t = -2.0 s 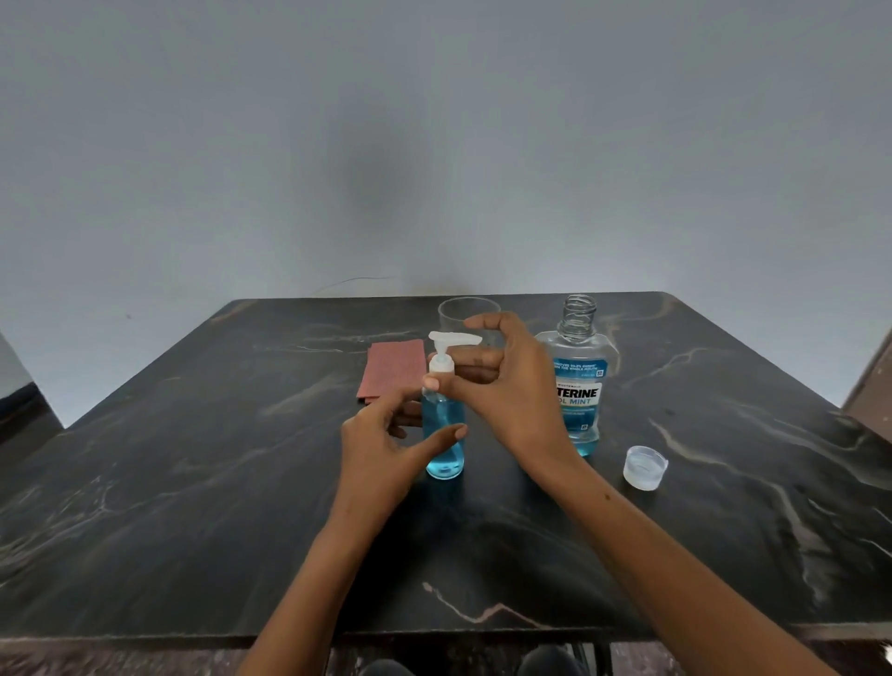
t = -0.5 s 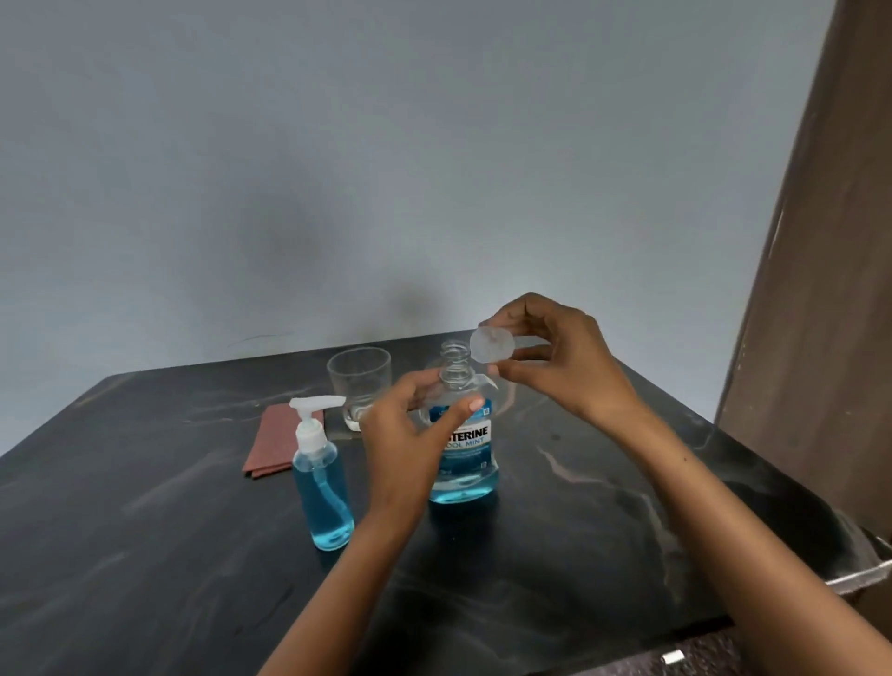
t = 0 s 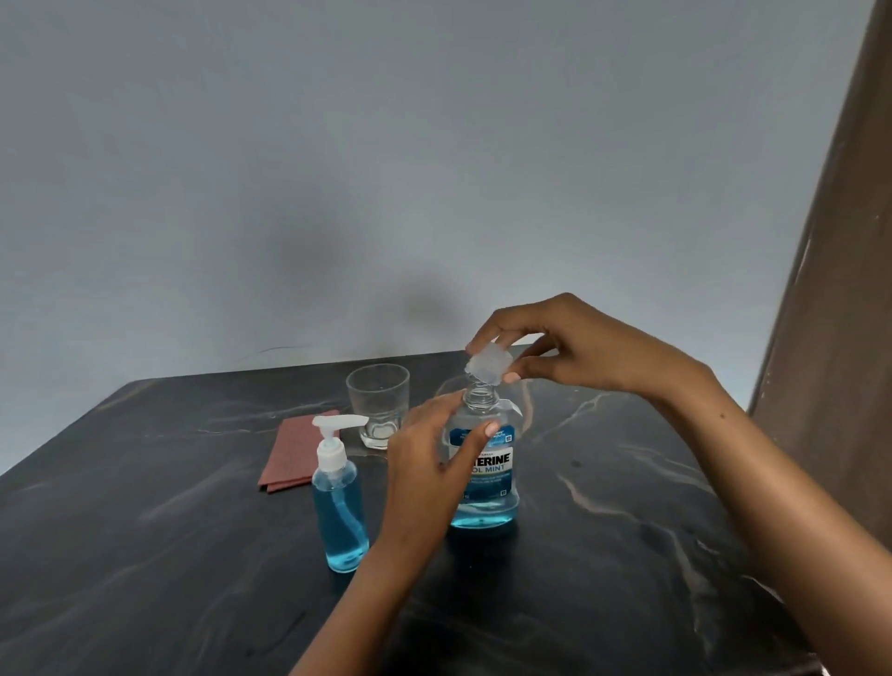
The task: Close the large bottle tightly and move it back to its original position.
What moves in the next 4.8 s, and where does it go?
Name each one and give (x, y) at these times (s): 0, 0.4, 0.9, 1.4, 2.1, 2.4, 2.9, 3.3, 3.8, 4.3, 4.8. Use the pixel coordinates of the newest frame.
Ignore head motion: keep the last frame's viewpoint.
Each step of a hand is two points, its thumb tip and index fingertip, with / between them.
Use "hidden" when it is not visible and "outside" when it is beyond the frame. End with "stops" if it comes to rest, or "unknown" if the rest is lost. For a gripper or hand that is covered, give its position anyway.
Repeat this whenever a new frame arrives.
small pump bottle with blue liquid: (339, 509) (339, 509) (339, 509) (339, 509) (339, 509) (339, 509) (339, 509) (339, 509) (329, 505) (302, 498) (302, 499)
large Listerine bottle: (484, 461) (481, 462) (478, 462) (478, 463) (480, 467) (481, 468) (530, 452) (497, 460) stops
translucent bottle cap: (489, 364) (478, 371) (479, 377) (479, 378) (481, 380) (480, 379) (533, 367) stops
clear drinking glass: (379, 403) (379, 403) (379, 403) (379, 403) (379, 403) (379, 403) (379, 403) (379, 403) (379, 403) (379, 403) (387, 440)
left hand: (493, 422)/(471, 387) (495, 422)/(475, 390) (496, 423)/(473, 390) (495, 421)/(473, 394) (497, 422)/(473, 386) (479, 461)/(434, 398) (518, 466)/(499, 447) (446, 510)/(434, 503) (360, 525)/(325, 480) (334, 516)/(296, 472) (334, 521)/(295, 476)
right hand: (504, 373)/(469, 351) (467, 387)/(456, 361) (478, 389)/(456, 346) (469, 391)/(476, 352) (470, 394)/(470, 354) (505, 428)/(521, 378) (485, 549)/(483, 532) (453, 540)/(459, 528) (384, 458)/(416, 419) (352, 418)/(416, 377) (360, 465)/(415, 403)

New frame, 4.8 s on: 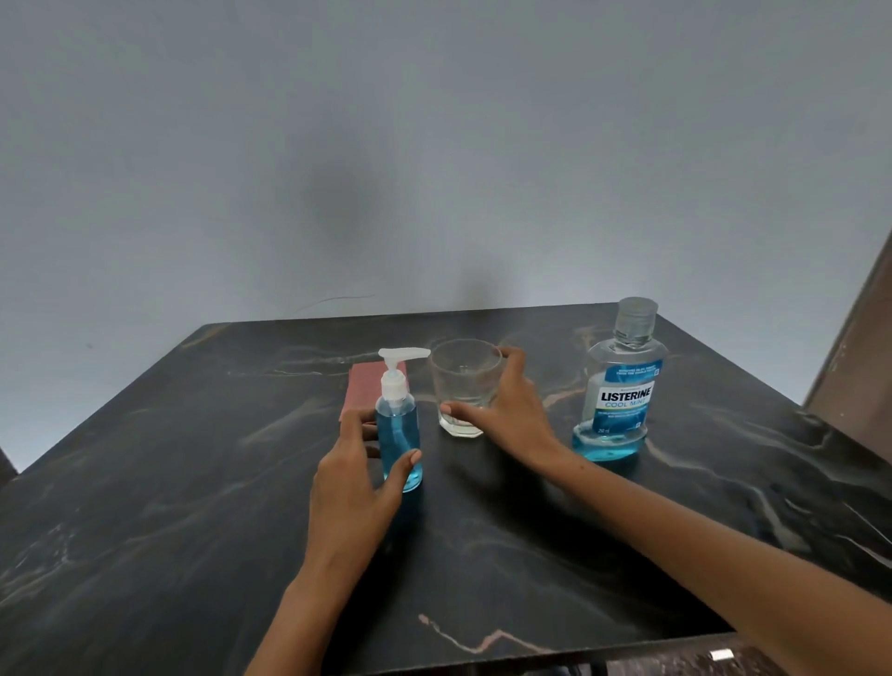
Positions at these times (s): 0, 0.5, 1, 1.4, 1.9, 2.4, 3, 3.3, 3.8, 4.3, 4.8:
small pump bottle with blue liquid: (399, 432) (405, 446) (532, 480) (580, 453) (577, 449) (578, 449) (585, 453) (587, 460) (582, 453) stops
clear drinking glass: (466, 386) (484, 424) (483, 422) (486, 422) (486, 435) (484, 440) stops
left hand: (424, 455)/(387, 412) (434, 465)/(393, 425) (565, 528)/(502, 485) (513, 480)/(439, 403) (496, 476)/(451, 413) (504, 482)/(467, 403) (501, 488)/(460, 408) stops
right hand: (440, 407)/(491, 352) (471, 457)/(527, 374) (510, 488)/(543, 434) (556, 457)/(594, 376) (551, 440)/(573, 351) (550, 452)/(559, 356) (544, 455)/(513, 356) (542, 462)/(509, 371) (537, 457)/(502, 361) (536, 460)/(499, 363) (539, 458)/(516, 358)

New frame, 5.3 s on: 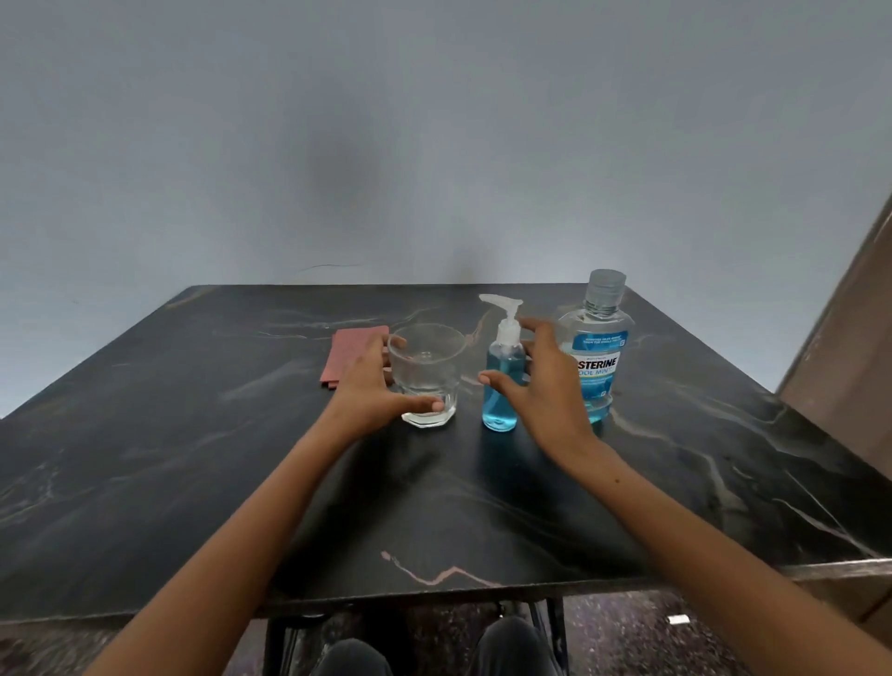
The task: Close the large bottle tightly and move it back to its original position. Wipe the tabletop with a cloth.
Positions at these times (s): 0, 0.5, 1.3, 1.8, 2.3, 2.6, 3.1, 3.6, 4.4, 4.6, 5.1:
small pump bottle with blue liquid: (505, 376) (483, 324) (485, 314) stops
large Listerine bottle: (592, 362) (592, 362) (592, 362) (614, 369) (580, 342) (555, 312) (544, 302) stops
translucent bottle cap: (605, 289) (605, 289) (605, 289) (607, 288) (583, 272) (562, 254) (553, 246) stops
clear drinking glass: (426, 374) (425, 327) stops
folded reddish cloth: (350, 353) (350, 353) (350, 353) (350, 353) (350, 353) (350, 353) (350, 353) (350, 353) (356, 342) (355, 338) (496, 355)
left hand: (442, 405)/(409, 345) (442, 348)/(412, 310) (429, 360)/(396, 326) (424, 383)/(406, 363) (419, 385)/(404, 369) (414, 384)/(398, 365) (418, 387)/(402, 366) (361, 357)/(348, 344) (326, 368)/(314, 356) (324, 370)/(313, 359) (349, 426)/(355, 418)
right hand: (476, 373)/(511, 318) (465, 321)/(489, 301) (461, 358)/(484, 317) (551, 412)/(613, 364) (537, 368)/(601, 323) (522, 341)/(578, 307) (512, 329)/(567, 304) (425, 350)/(445, 317) (336, 369)/(344, 355) (344, 346)/(345, 351) (516, 318)/(495, 324)

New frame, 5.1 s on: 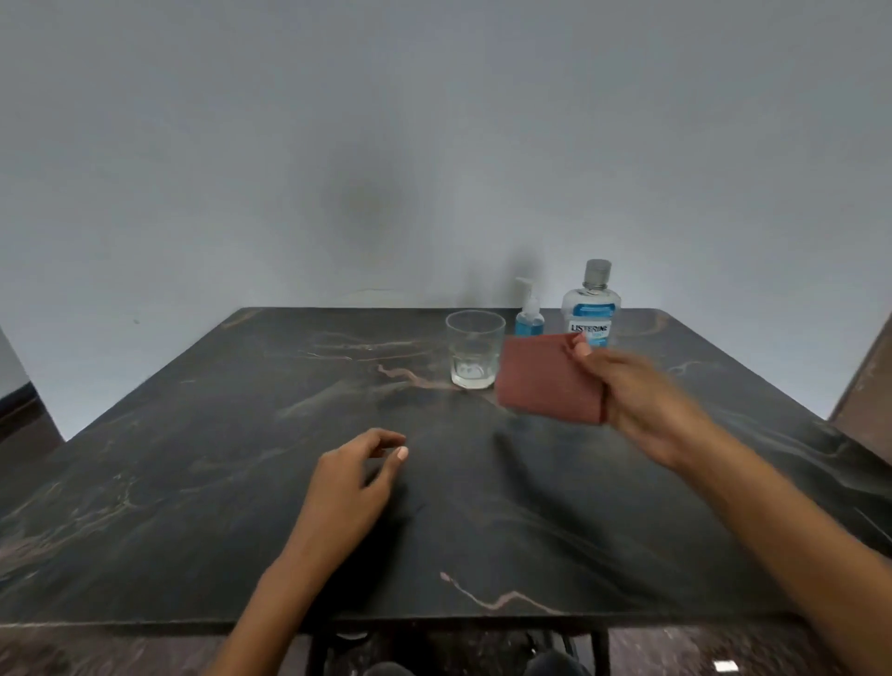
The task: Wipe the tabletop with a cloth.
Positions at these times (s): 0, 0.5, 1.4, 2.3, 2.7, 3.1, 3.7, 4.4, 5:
folded reddish cloth: (549, 379) (579, 445) (617, 418) (409, 481) (511, 505) (616, 540) (636, 438) (408, 544) (485, 388)
left hand: (403, 446)/(408, 437) (400, 477)/(409, 462) (392, 475)/(403, 458) (362, 445)/(378, 462) (410, 517)/(404, 465) (436, 520)/(422, 452) (431, 516)/(418, 453) (363, 443)/(385, 438) (380, 418)/(389, 420)
right hand: (568, 342)/(545, 348) (540, 468)/(568, 427) (595, 425)/(592, 405) (384, 512)/(361, 480) (497, 531)/(482, 481) (614, 582)/(595, 520) (607, 449)/(603, 432) (457, 547)/(424, 551) (502, 363)/(479, 354)

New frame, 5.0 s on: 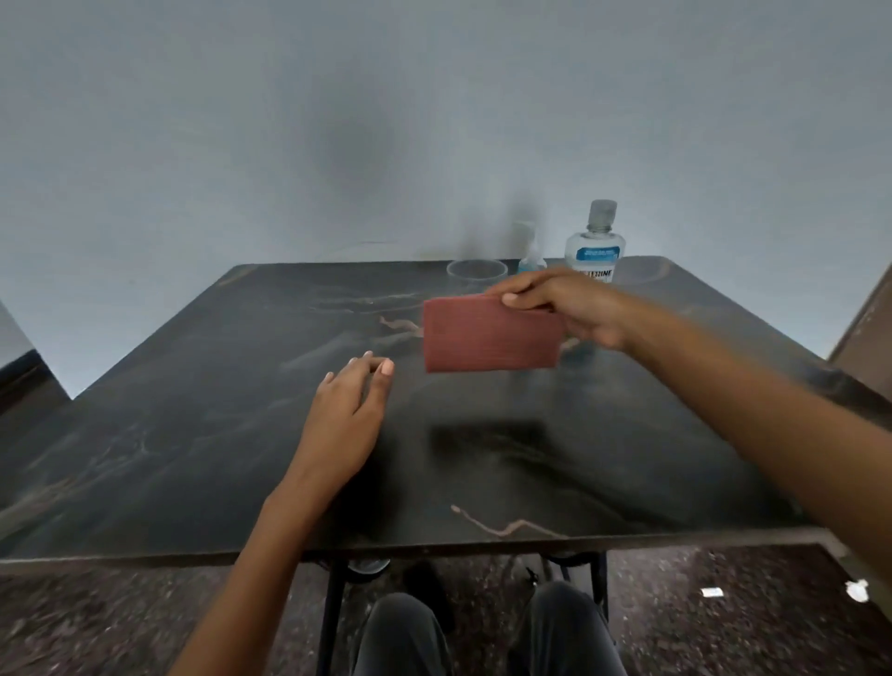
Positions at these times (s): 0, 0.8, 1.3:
folded reddish cloth: (491, 333) (412, 332) (414, 322)
left hand: (387, 364)/(395, 367) (401, 365)/(391, 330) (404, 351)/(407, 330)
right hand: (506, 309)/(483, 300) (420, 363)/(411, 344) (412, 353)/(407, 329)

